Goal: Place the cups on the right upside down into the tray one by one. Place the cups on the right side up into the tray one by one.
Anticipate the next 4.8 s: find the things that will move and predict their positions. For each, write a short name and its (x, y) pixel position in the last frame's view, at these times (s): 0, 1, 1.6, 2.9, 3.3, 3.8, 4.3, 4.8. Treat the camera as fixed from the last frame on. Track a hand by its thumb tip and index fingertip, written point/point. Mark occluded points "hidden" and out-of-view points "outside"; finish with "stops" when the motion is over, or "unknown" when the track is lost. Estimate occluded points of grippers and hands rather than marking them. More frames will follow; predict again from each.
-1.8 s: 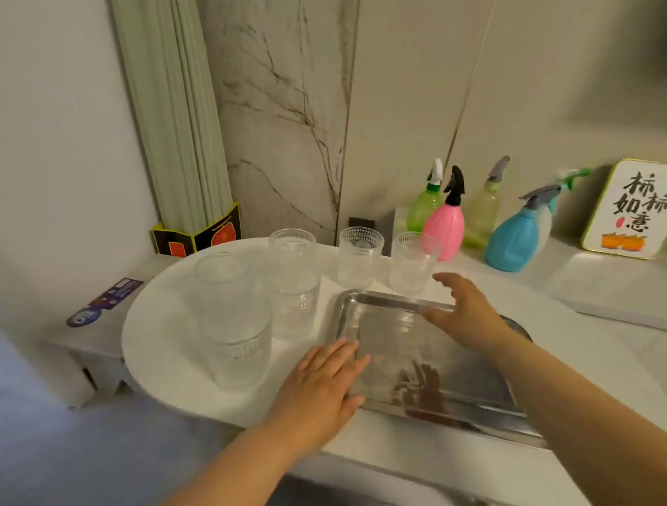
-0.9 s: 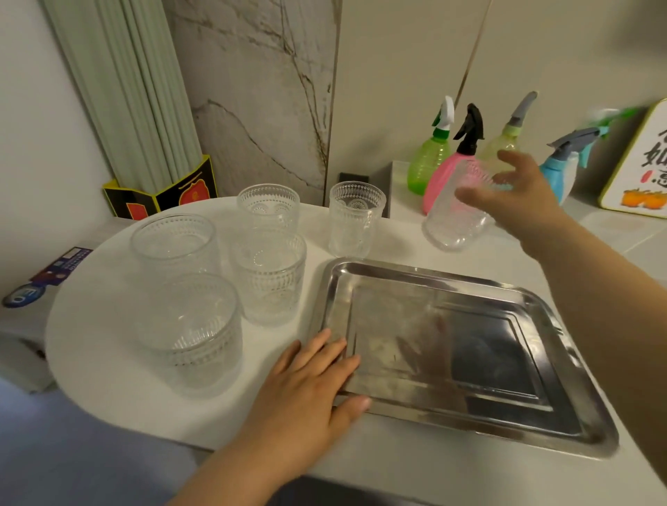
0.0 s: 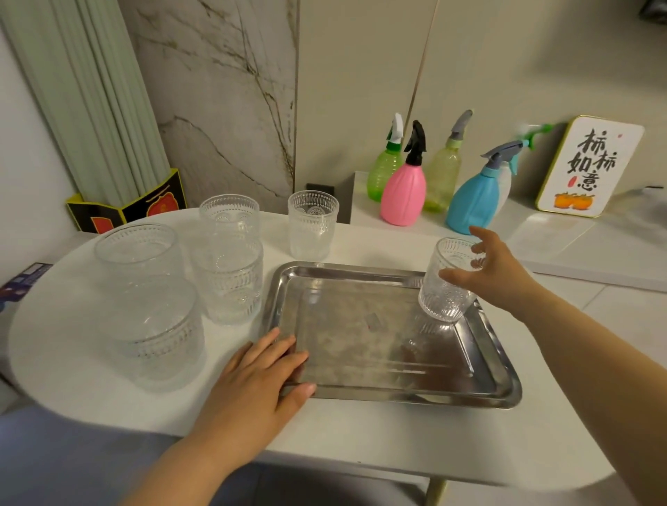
clear ribbed glass cup: (312, 224) (308, 227) (362, 239) (378, 273) stops
clear ribbed glass cup: (159, 334) (159, 334) (159, 334) (159, 334) (160, 320) (283, 285) (314, 270) (313, 266)
left hand: (313, 374)/(312, 334) (309, 384)/(306, 382) (314, 380)/(310, 332) (161, 370)/(93, 325) (204, 342)/(125, 299) (312, 299)/(250, 247) (339, 274)/(280, 242) (336, 276)/(279, 237)
right hand: (436, 270)/(465, 225) (278, 218)/(301, 178) (333, 228)/(341, 181) (378, 394)/(392, 353) (378, 414)/(391, 386) (380, 442)/(392, 397) (373, 450)/(384, 402) (374, 449)/(384, 408)

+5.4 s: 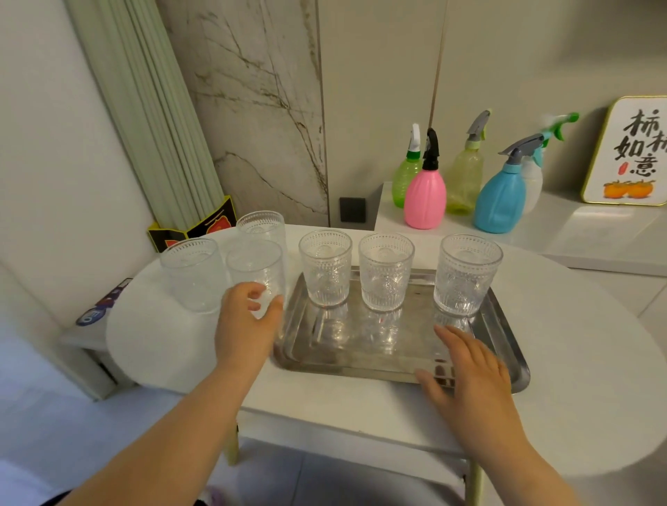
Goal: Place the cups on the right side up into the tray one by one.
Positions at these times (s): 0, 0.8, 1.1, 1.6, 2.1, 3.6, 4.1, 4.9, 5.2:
clear ribbed glass cup: (256, 273) (248, 278) (358, 288) (458, 310) (475, 316) stops
clear ribbed glass cup: (195, 274) (195, 274) (195, 274) (195, 274) (195, 274) (196, 269) (222, 295) (390, 316) (395, 317)
left hand: (278, 293)/(267, 286) (276, 286)/(218, 258) (386, 313)/(338, 255) (487, 331)/(432, 274) (501, 343)/(449, 279) (220, 282)/(170, 260) (249, 312)/(204, 280) (412, 340)/(374, 290) (417, 341)/(375, 289)
right hand: (413, 367)/(430, 319) (494, 343)/(487, 323) (503, 338)/(497, 316) (523, 354)/(517, 339) (525, 359)/(511, 341) (318, 382)/(337, 377) (332, 409)/(339, 373) (408, 438)/(427, 389) (405, 452)/(428, 388)

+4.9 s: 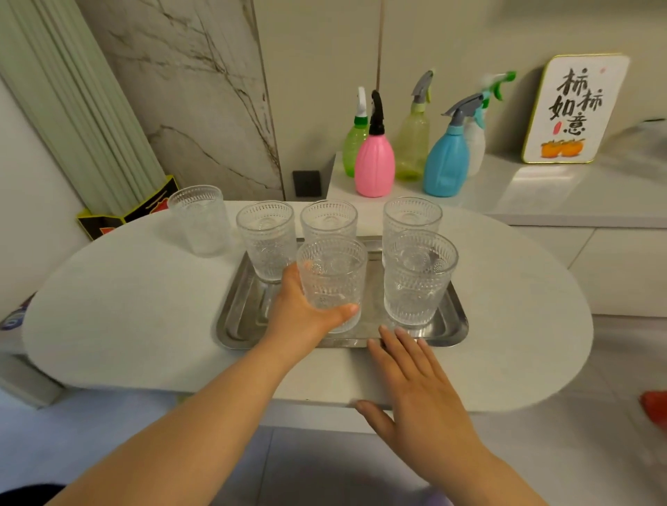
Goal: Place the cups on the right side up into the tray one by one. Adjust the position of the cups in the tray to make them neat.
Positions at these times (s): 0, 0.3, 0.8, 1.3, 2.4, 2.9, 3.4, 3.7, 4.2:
clear ribbed glass cup: (269, 241) (269, 241) (269, 241) (269, 241) (269, 241) (269, 241) (269, 241) (267, 227) (281, 227)
clear ribbed glass cup: (201, 220) (201, 220) (201, 220) (201, 220) (231, 271) (265, 291) stops
left hand: (357, 305)/(317, 258) (361, 305)/(319, 258) (217, 273)/(206, 258) (195, 232)/(154, 219) (256, 291)/(211, 247) (291, 311)/(248, 268) (188, 246)/(204, 237) (223, 218)/(243, 220) (242, 225)/(265, 219)
right hand: (353, 399)/(374, 351) (354, 413)/(374, 350) (293, 412)/(279, 362) (239, 378)/(261, 343) (312, 391)/(300, 356) (348, 383)/(331, 356) (457, 320)/(440, 303) (426, 329)/(449, 288) (418, 335)/(446, 285)

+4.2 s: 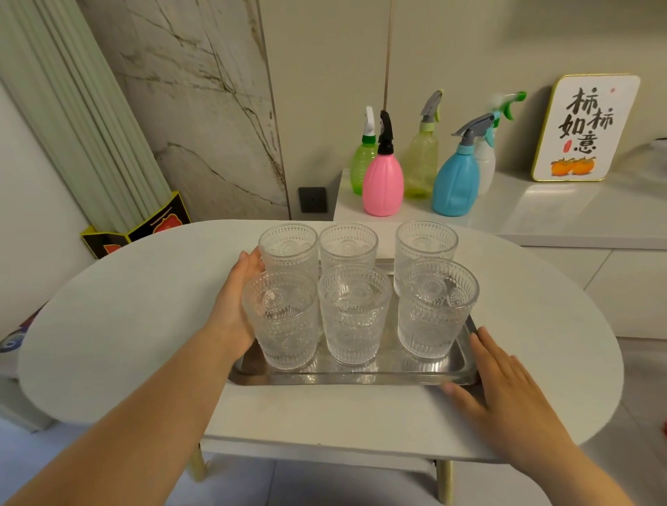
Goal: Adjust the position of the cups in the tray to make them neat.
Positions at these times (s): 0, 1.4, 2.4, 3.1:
clear ribbed glass cup: (290, 251) (309, 251) stops
clear ribbed glass cup: (435, 308) (443, 306) (444, 318) (444, 318)
clear ribbed glass cup: (283, 318) (302, 318) stops
left hand: (250, 251)/(273, 244) (332, 343)/(294, 272) (246, 246)/(281, 246) (238, 289)/(246, 272)
right hand: (437, 370)/(465, 315) (415, 334)/(454, 282) (459, 363)/(458, 302) (459, 361)/(456, 306)

